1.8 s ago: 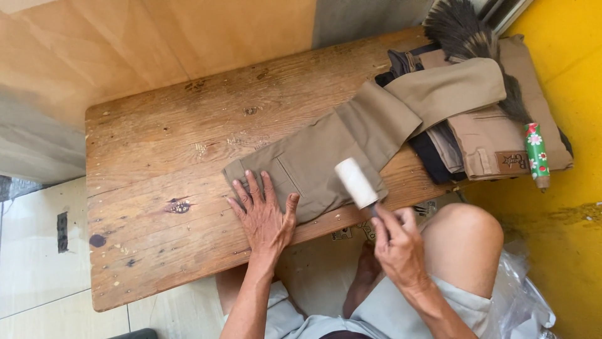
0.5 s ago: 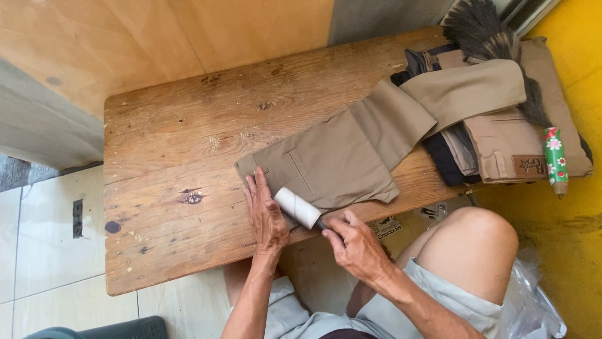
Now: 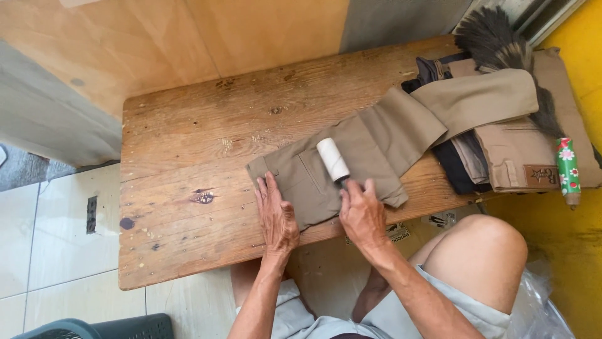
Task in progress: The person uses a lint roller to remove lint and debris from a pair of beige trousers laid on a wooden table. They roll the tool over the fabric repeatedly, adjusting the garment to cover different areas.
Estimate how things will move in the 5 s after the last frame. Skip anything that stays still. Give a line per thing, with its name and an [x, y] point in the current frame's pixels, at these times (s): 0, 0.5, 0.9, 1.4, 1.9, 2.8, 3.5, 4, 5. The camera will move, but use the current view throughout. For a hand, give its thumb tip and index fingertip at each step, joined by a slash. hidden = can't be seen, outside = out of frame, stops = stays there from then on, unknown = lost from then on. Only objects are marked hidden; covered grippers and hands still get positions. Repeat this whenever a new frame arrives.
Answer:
white lint roller with dark handle: [335, 164] [289, 174] [285, 161] [276, 167] [288, 180] [298, 242] [358, 209] [330, 235] [282, 207]
left hand: [284, 209]/[269, 171] [292, 209]/[270, 171] [278, 217]/[240, 178] [272, 218]/[232, 184] [215, 225]/[214, 189] [253, 181]/[249, 163] [302, 246]/[288, 224] [293, 248]/[287, 241] [259, 248]/[223, 214]
right hand: [342, 194]/[344, 193] [309, 196]/[308, 190] [299, 187]/[301, 184] [300, 186]/[298, 182] [318, 195]/[313, 192] [324, 262]/[321, 248] [369, 242]/[370, 237] [346, 266]/[345, 259] [315, 199]/[302, 201]

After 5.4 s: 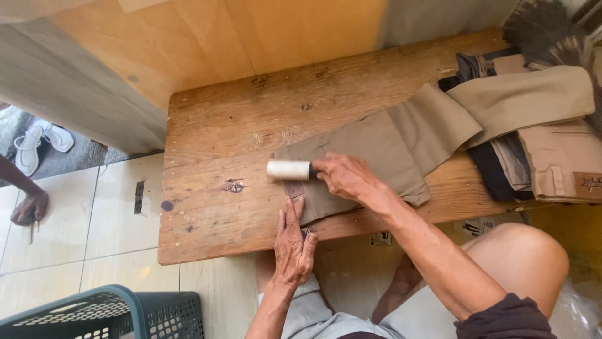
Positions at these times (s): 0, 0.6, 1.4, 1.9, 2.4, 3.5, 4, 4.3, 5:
white lint roller with dark handle: [293, 170] [302, 172] [386, 194] [467, 165] [447, 107] [443, 133] [444, 129] [446, 133] outside
beige trousers: [403, 141] [405, 140] [402, 143] [407, 147] [408, 139] [407, 141] [408, 141] [417, 144] [408, 149]
left hand: [315, 234]/[296, 198] [316, 225]/[290, 195] [318, 226]/[289, 197] [319, 221]/[312, 202] [366, 191]/[356, 181] [318, 208]/[317, 202] [309, 201]/[320, 192] [322, 197]/[314, 184] [267, 171]/[246, 167]
right hand: [326, 165]/[335, 164] [318, 192]/[320, 195] [388, 227]/[388, 221] [456, 197]/[464, 204] [449, 140]/[453, 132] [426, 168]/[436, 171] [432, 158]/[440, 158] [429, 160]/[439, 165] [523, 78]/[526, 77]

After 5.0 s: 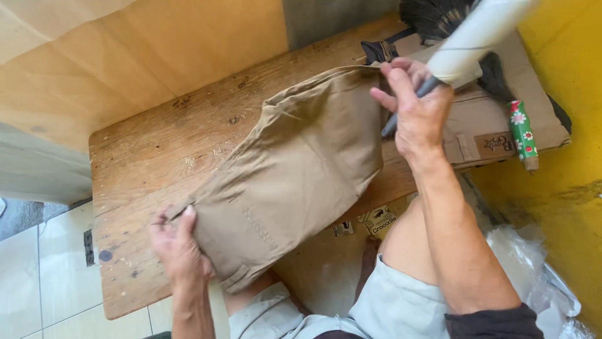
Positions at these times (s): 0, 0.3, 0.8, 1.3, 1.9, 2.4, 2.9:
white lint roller with dark handle: [466, 52] [316, 127] [276, 177] [280, 152] [239, 172] [272, 173] [273, 179]
beige trousers: [315, 155] [311, 169] [327, 154] [332, 142] stops
left hand: [190, 208]/[168, 208] [212, 208]/[196, 211] [216, 199]/[218, 196] [221, 182]/[222, 178] [179, 188]/[222, 177] [218, 174]/[218, 171] [216, 168]/[217, 166]
right hand: [392, 71]/[394, 69] [311, 158]/[334, 159] [299, 199]/[295, 197] [295, 176]/[297, 174] [256, 191]/[258, 190] [294, 198]/[292, 197] [292, 204]/[292, 204]

